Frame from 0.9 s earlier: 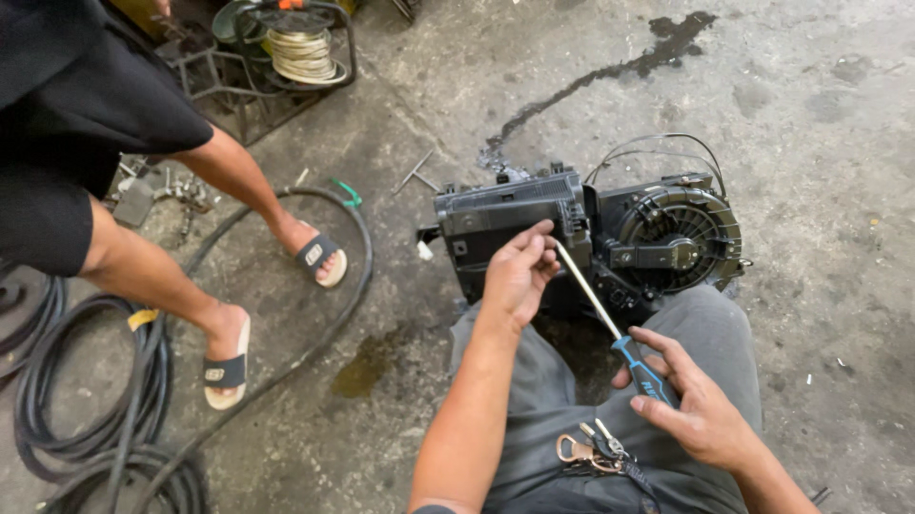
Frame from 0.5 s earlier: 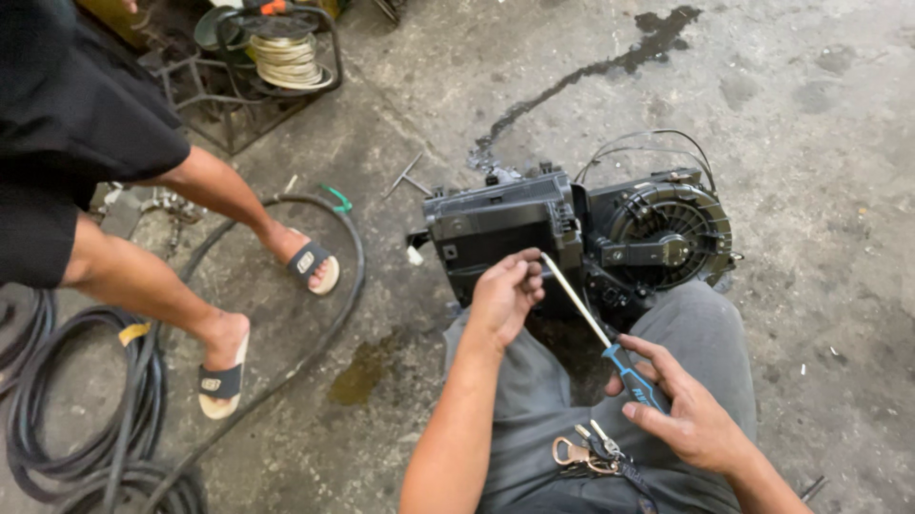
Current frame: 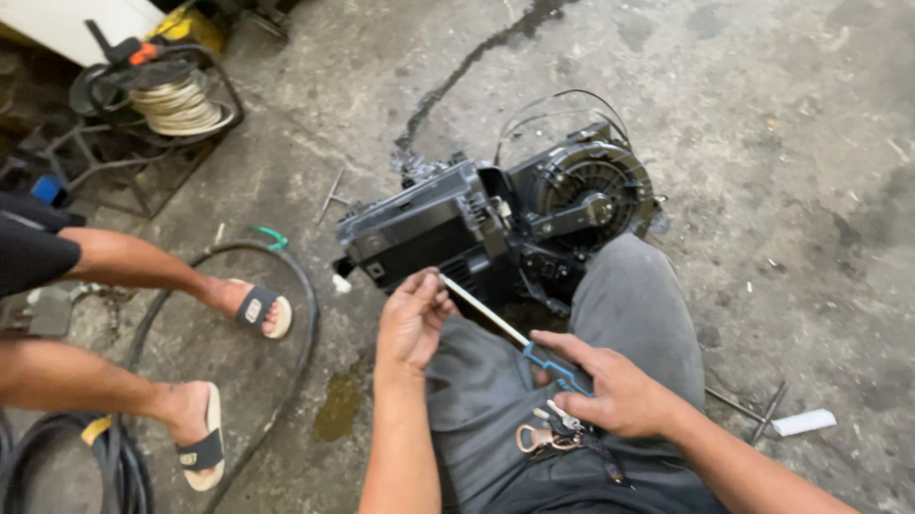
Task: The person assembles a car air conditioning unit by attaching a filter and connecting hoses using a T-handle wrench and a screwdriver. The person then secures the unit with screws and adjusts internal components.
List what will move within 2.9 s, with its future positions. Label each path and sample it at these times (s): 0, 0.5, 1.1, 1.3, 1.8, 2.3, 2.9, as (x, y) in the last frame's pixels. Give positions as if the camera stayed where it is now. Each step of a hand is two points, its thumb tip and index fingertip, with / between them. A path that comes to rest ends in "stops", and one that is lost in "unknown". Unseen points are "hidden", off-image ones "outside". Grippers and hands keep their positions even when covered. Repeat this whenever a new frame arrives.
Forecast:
blue and black screwdriver: (523, 344) (546, 351) (573, 336) (603, 324) (630, 320) (632, 326) (585, 360)
black car air conditioning unit: (497, 228) (497, 228) (497, 228) (497, 228) (483, 200) (476, 183) (473, 188)
left hand: (427, 278)/(435, 273) (439, 277)/(451, 283) (470, 266)/(464, 244) (511, 282)/(489, 233) (478, 225)/(463, 162) (462, 201)/(448, 132) (462, 203)/(450, 134)
right hand: (563, 402)/(535, 333) (588, 410)/(557, 342) (611, 390)/(597, 330) (635, 384)/(626, 323) (657, 381)/(653, 318) (661, 392)/(660, 327) (618, 419)/(607, 358)

